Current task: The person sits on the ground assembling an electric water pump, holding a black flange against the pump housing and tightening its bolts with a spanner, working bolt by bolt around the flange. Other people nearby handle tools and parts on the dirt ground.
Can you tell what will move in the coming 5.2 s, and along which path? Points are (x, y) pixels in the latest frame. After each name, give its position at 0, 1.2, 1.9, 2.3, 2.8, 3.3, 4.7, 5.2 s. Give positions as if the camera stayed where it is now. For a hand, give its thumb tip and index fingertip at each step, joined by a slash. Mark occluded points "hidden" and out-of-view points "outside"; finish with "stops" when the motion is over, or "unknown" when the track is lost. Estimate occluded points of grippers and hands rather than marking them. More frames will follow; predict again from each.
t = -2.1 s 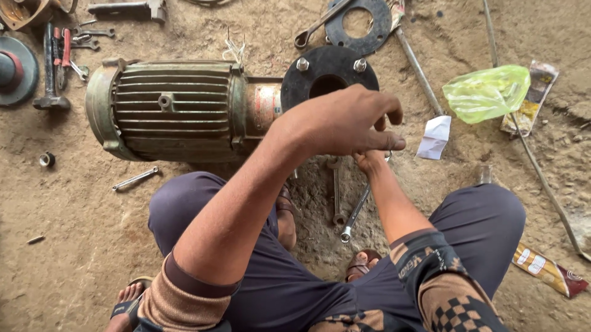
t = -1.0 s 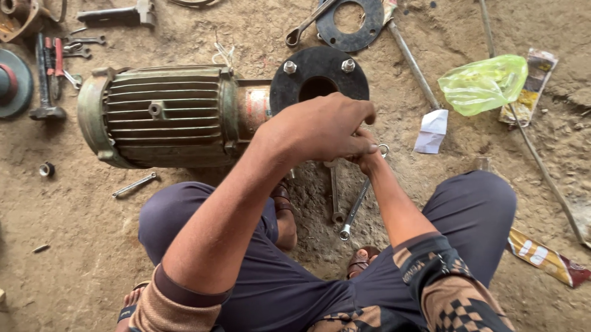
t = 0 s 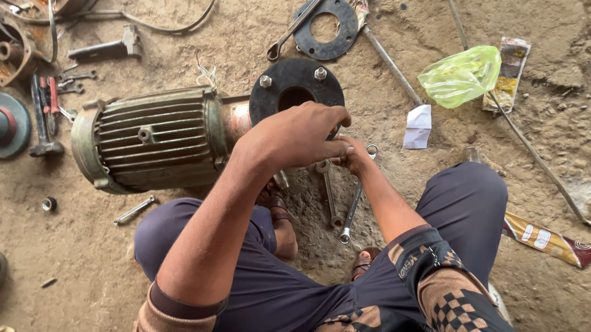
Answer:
left hand: (345, 147)/(341, 121) (331, 123)/(308, 68) (339, 104)/(316, 56) (342, 104)/(318, 56) stops
right hand: (337, 134)/(329, 137) (336, 138)/(338, 128) (332, 132)/(334, 136) (336, 133)/(332, 136) (352, 116)/(339, 124) (337, 124)/(337, 148) (346, 77)/(329, 87) (341, 95)/(341, 83)

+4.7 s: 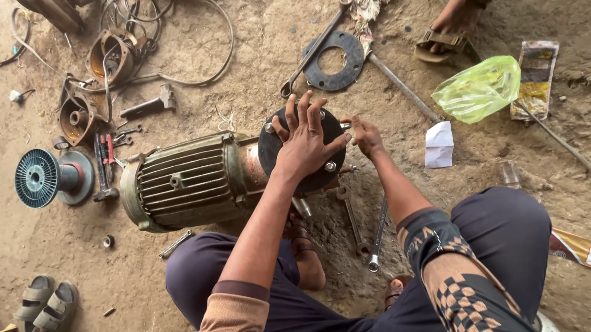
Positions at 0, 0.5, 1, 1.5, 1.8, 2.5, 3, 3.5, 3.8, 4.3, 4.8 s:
right hand: (352, 108)/(339, 117) (352, 124)/(351, 112) (348, 118)/(345, 112) (350, 119)/(349, 123) (349, 118)/(351, 128) (345, 111)/(353, 131) (345, 105)/(350, 116) (340, 114)/(345, 126) (342, 119)/(340, 118) (341, 113)/(353, 131) (370, 107)/(356, 124)

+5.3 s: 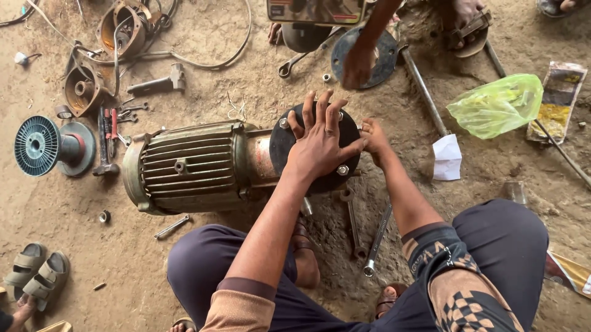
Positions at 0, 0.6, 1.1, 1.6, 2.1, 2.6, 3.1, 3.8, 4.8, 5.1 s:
green electric water pump with black flange: (236, 163) (236, 163) (236, 163) (236, 163) (236, 163) (236, 163) (244, 158) (240, 169) (216, 181) (216, 181)
dull open-ended spanner: (353, 224) (353, 224) (353, 224) (353, 224) (353, 224) (353, 224) (353, 224) hidden (359, 236) (362, 219)
left hand: (363, 145)/(340, 102) (364, 145)/(340, 103) (427, 137)/(430, 128) (367, 118)/(363, 123) (366, 119)/(359, 120) (410, 203)/(407, 188) (139, 168)/(126, 153) (128, 151)/(116, 148) (363, 327)/(353, 307) (359, 281)/(345, 270)
right hand: (351, 126)/(360, 112) (358, 120)/(352, 123) (360, 121)/(357, 119) (357, 124)/(355, 122) (359, 121)/(360, 119) (406, 145)/(404, 153) (357, 86)/(352, 93) (365, 171)/(381, 170) (347, 225)/(356, 213) (352, 204)/(360, 203)

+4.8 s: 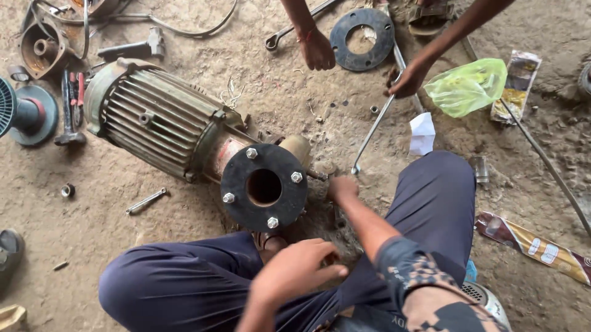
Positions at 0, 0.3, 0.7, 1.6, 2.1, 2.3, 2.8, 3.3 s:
long shiny ring spanner: (378, 122) (378, 122) (378, 122) (378, 122) (373, 80) (373, 88) (388, 168) (370, 238)
dull open-ended spanner: (336, 207) (340, 191) (355, 179) (350, 216) (334, 235) (334, 232) (349, 227) (335, 203)
left hand: (342, 275)/(332, 261) (336, 247)/(323, 239) (340, 191)/(334, 176) (337, 196)/(341, 198) (333, 204)/(339, 215) (333, 203)/(338, 208) (349, 197)/(357, 197) (335, 186)/(344, 179)
right hand: (325, 199)/(334, 188) (331, 178)/(339, 178) (350, 175)/(346, 182) (383, 232)/(363, 210) (358, 90)/(365, 96) (370, 85)/(367, 99) (384, 184)/(373, 202) (365, 213)/(370, 202)

